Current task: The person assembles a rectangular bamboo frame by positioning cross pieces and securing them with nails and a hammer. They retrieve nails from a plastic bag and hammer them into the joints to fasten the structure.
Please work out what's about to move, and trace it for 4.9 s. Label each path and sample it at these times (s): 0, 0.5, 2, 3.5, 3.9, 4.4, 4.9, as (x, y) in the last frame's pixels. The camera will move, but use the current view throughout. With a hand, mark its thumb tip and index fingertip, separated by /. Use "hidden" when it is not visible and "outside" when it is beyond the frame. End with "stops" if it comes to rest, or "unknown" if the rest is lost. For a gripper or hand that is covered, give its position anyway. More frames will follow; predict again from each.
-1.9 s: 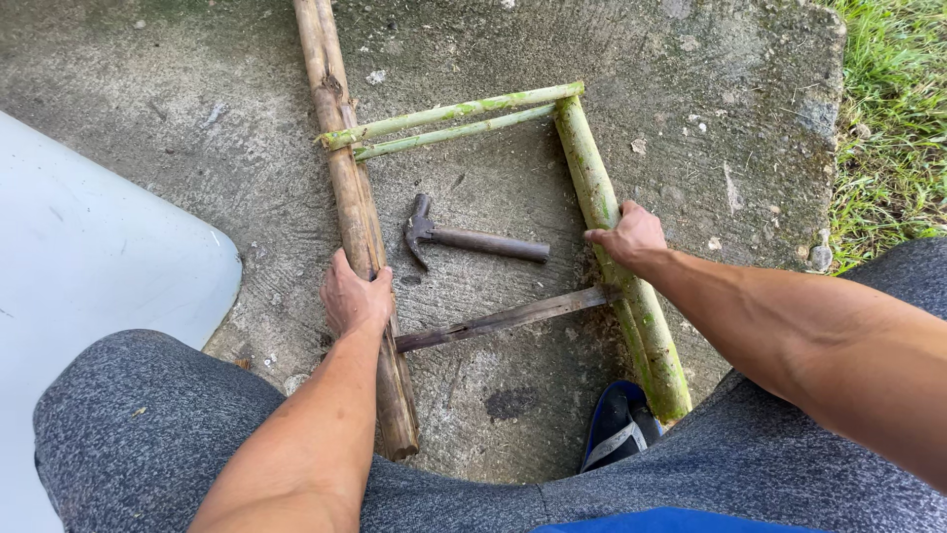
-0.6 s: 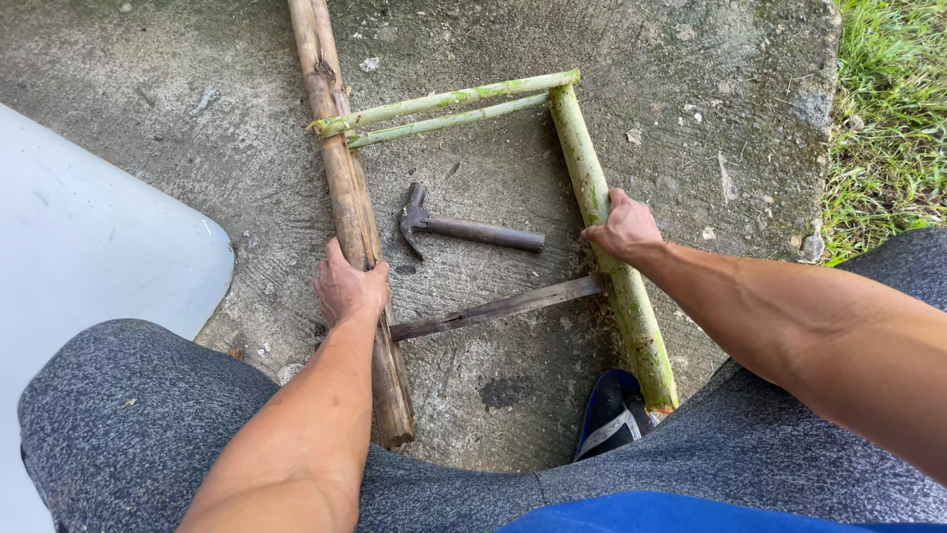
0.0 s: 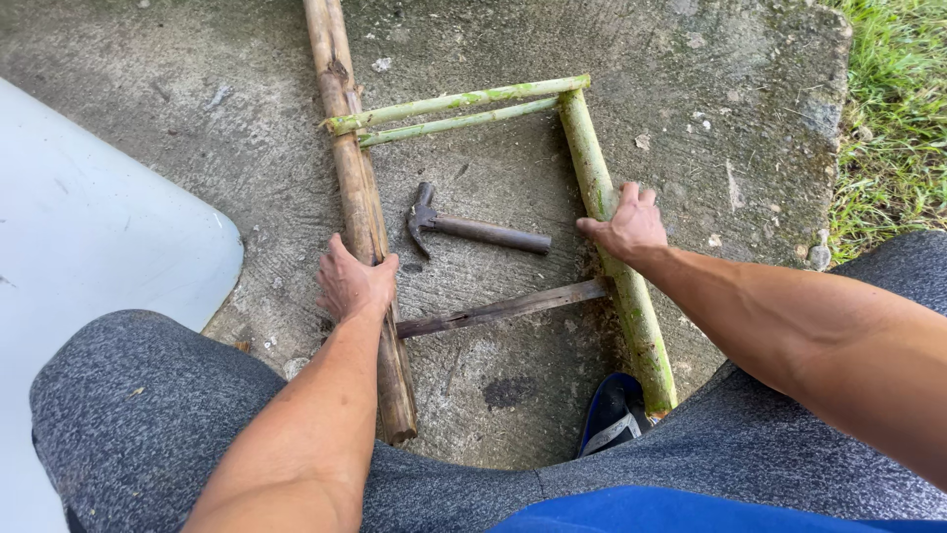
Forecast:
translucent plastic bag of nails: hidden hidden outside (166, 488) (347, 301) (417, 288) (388, 263)
left hand: (396, 258)/(331, 235) (381, 235)/(371, 241) outside (100, 445)/(119, 429) (395, 265)/(397, 250) (425, 319)/(422, 305) (375, 294)/(353, 273)
right hand: (581, 225)/(621, 192) (490, 236)/(503, 238) (304, 459)/(309, 447) (323, 463)/(282, 359) (393, 306)/(383, 314) (447, 288)/(435, 298) (425, 229)/(407, 241)

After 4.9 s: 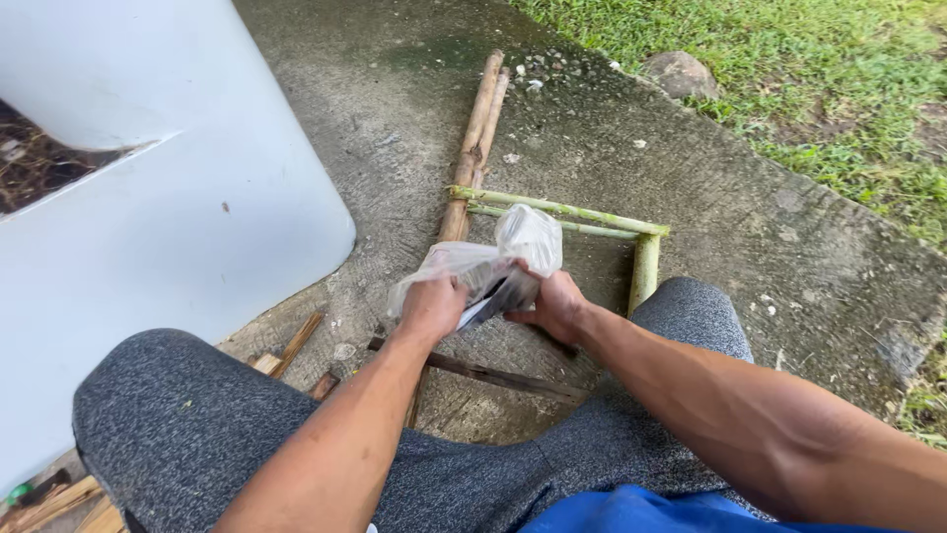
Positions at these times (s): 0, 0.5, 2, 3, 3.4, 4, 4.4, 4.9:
translucent plastic bag of nails: (482, 272) (469, 262) (457, 297) (462, 285) (453, 280) (449, 299) stops
left hand: (462, 293)/(453, 271) (461, 275)/(446, 261) (465, 292)/(455, 278) (445, 283)/(459, 290) (440, 278)/(458, 289) (447, 288)/(459, 291) (445, 302)/(459, 301) (452, 311)/(465, 310)
right hand: (522, 255)/(504, 262) (510, 235)/(484, 244) (490, 266)/(471, 279) (495, 274)/(502, 249) (478, 245)/(489, 221) (498, 283)/(480, 274) (494, 295)/(480, 293) (473, 317)/(474, 314)

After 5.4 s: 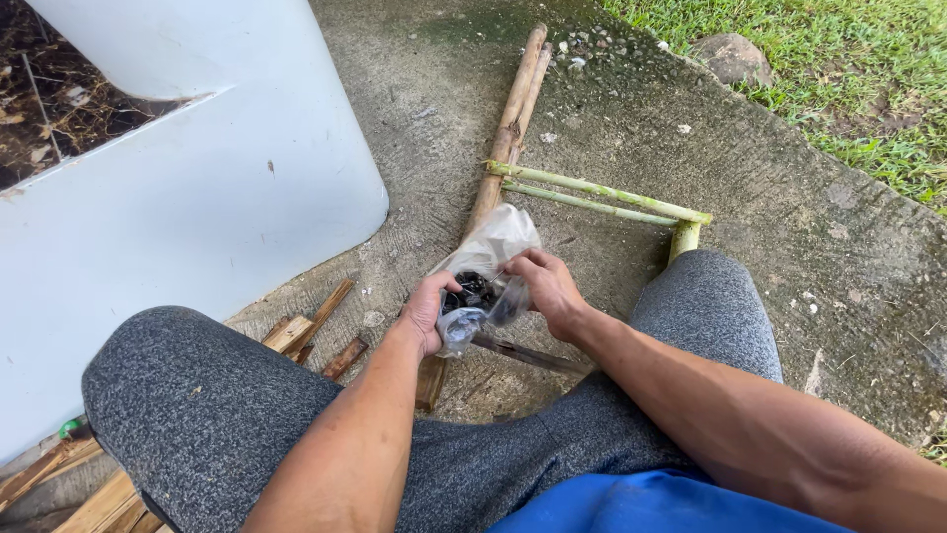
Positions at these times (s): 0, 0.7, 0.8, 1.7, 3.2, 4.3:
translucent plastic bag of nails: (481, 280) (416, 244) (406, 241) (395, 249) stops
claw hammer: (576, 292) (576, 292) (576, 292) hidden (558, 287) (615, 302)
small dark nail: hidden hidden hidden (515, 249) (493, 273) (620, 233)
left hand: (457, 283)/(474, 287) (419, 265)/(408, 251) (418, 272)/(400, 259) (513, 256)/(512, 240) (501, 276)/(500, 273) (616, 240)/(611, 243)
right hand: (511, 264)/(500, 268) (447, 234)/(446, 238) (448, 239)/(450, 239) (520, 250)/(520, 260) (564, 299)/(581, 298) (608, 282)/(618, 310)

